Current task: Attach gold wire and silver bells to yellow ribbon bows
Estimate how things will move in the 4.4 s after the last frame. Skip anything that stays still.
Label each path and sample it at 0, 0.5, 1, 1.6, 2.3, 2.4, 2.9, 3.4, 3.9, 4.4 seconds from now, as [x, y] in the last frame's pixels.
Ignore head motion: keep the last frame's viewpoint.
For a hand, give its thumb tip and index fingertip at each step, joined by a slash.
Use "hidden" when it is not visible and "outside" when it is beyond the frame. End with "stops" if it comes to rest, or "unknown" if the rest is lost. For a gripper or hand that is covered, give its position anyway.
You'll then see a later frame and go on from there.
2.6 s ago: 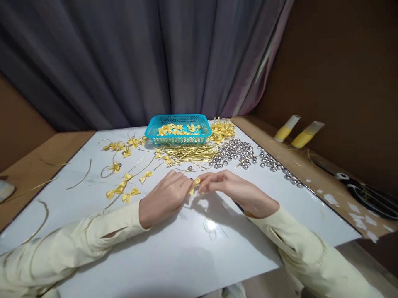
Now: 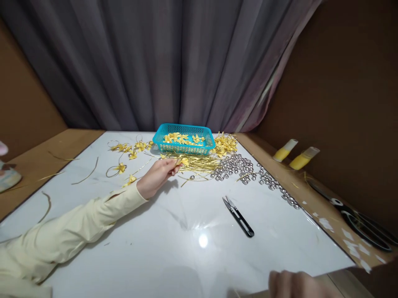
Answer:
yellow ribbon bow with silver bell and gold wire loop: [183, 163] [203, 197] [201, 206] [202, 207] [189, 178] [187, 175] [184, 168] [200, 195] [204, 206] [204, 206]
sewing needle with yellow thread: hidden [204, 222] [209, 215] [205, 216] [165, 267] [166, 266] [191, 243] [214, 223] [209, 218] [209, 217]
left hand: [183, 160]/[178, 170] [201, 191]/[193, 204] [201, 200]/[193, 213] [202, 202]/[196, 214] [190, 179]/[188, 185] [187, 175]/[186, 180] [182, 170]/[182, 173] [198, 188]/[192, 202] [201, 199]/[194, 214] [201, 200]/[194, 215]

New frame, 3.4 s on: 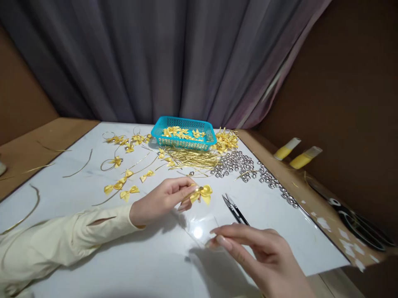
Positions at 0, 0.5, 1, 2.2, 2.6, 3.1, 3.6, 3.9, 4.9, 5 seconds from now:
yellow ribbon bow with silver bell and gold wire loop: [202, 194] [206, 205] [206, 206] [206, 209] [205, 212] [207, 221] [207, 225] [207, 225] [206, 207] [206, 208]
sewing needle with yellow thread: [216, 223] [211, 218] [211, 217] [210, 221] [220, 228] hidden hidden hidden [220, 221] [216, 221]
left hand: [200, 187]/[194, 200] [203, 198]/[194, 213] [203, 198]/[195, 214] [204, 201]/[195, 217] [201, 207]/[197, 219] [201, 222]/[202, 230] [205, 221]/[205, 231] [205, 226]/[205, 232] [206, 203]/[202, 218] [206, 204]/[201, 218]
right hand: [218, 236]/[208, 240] [219, 223]/[208, 227] [218, 225]/[213, 241] [219, 229]/[217, 249] [228, 231]/[228, 252] [216, 224]/[209, 233] [215, 224]/[211, 238] [215, 224]/[210, 238] [227, 233]/[223, 253] [223, 231]/[217, 250]

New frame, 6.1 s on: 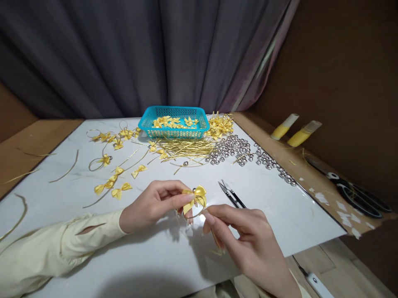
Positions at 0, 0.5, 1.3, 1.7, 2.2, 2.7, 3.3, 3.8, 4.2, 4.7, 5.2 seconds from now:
yellow ribbon bow with silver bell and gold wire loop: [195, 197] [196, 199] [194, 196] [194, 196] [196, 205] [196, 211] [196, 201] stops
sewing needle with yellow thread: [201, 206] [202, 206] [199, 204] [200, 204] [212, 211] [209, 212] [205, 212] [202, 209] [202, 208] [199, 211] [198, 210]
left hand: [195, 196]/[194, 207] [194, 199]/[193, 210] [192, 197]/[194, 207] [191, 197]/[195, 205] [193, 204]/[193, 215] [195, 208]/[196, 217] [196, 196]/[188, 210] [197, 197]/[190, 208] [196, 195]/[189, 205] [192, 198]/[189, 207] [194, 199]/[191, 210]
right hand: [210, 217]/[202, 232] [209, 216]/[202, 230] [208, 208]/[203, 224] [205, 205]/[203, 223] [223, 217]/[218, 233] [210, 208]/[204, 224] [213, 223]/[208, 241] [209, 218]/[202, 234] [209, 216]/[202, 234] [208, 216]/[199, 230] [204, 215]/[197, 223]

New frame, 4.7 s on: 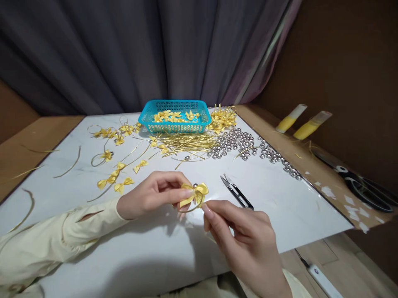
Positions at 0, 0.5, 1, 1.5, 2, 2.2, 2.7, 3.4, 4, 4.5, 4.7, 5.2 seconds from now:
yellow ribbon bow with silver bell and gold wire loop: [196, 193] [196, 194] [196, 198] [195, 198] [196, 203] [196, 203] [196, 201] [195, 199] [193, 193] [193, 194] [194, 191] [190, 186]
sewing needle with yellow thread: [200, 204] [199, 204] [199, 207] [198, 206] [202, 210] [203, 210] [203, 207] [201, 203] [200, 197] [199, 199] [199, 195] hidden
left hand: [192, 191]/[190, 201] [194, 192]/[191, 204] [192, 196]/[191, 207] [190, 194]/[190, 207] [193, 203]/[191, 214] [192, 203]/[191, 214] [193, 202]/[191, 212] [193, 195]/[188, 208] [193, 190]/[190, 202] [194, 192]/[189, 204] [195, 193]/[192, 204] [189, 187]/[187, 197]
right hand: [209, 210]/[200, 223] [205, 208]/[198, 217] [212, 213]/[201, 221] [203, 208]/[200, 229] [228, 222]/[204, 226] [227, 230]/[204, 215] [222, 230]/[202, 214] [222, 220]/[201, 215] [218, 209]/[201, 207] [217, 204]/[201, 211] [212, 198]/[200, 205] [212, 198]/[210, 194]

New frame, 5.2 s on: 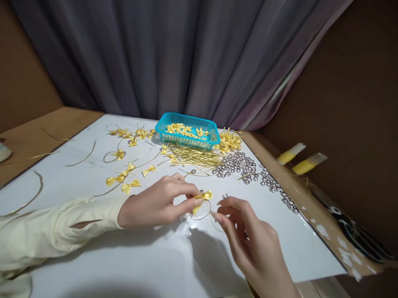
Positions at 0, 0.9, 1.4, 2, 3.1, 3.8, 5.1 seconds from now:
yellow ribbon bow with silver bell and gold wire loop: [201, 199] [200, 194] [201, 196] [202, 196] [197, 209] [198, 213] [193, 219]
left hand: [201, 200]/[197, 210] [199, 196]/[194, 204] [204, 194]/[199, 205] [204, 193]/[203, 206] [203, 207]/[199, 216] [206, 211]/[200, 221] [202, 217]/[188, 223]
right hand: [222, 215]/[220, 211] [211, 208]/[214, 210] [210, 204]/[209, 207] [215, 218]/[215, 217] [205, 203]/[214, 223] [204, 209]/[212, 220] unknown

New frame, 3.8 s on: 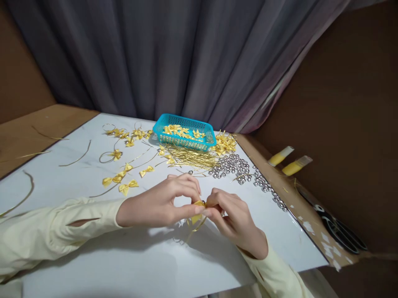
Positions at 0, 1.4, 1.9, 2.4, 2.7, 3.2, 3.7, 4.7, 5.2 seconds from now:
yellow ribbon bow with silver bell and gold wire loop: [198, 210] [192, 217] [193, 218] [203, 222] [204, 218] [206, 220] [205, 228] [206, 226] [207, 211]
left hand: [206, 209]/[200, 218] [201, 215]/[187, 221] [202, 216]/[187, 223] [205, 219]/[195, 230] [205, 217]/[197, 230] [205, 218]/[199, 230] [200, 224]/[201, 225] [205, 220]/[204, 232] [203, 209]/[199, 220]

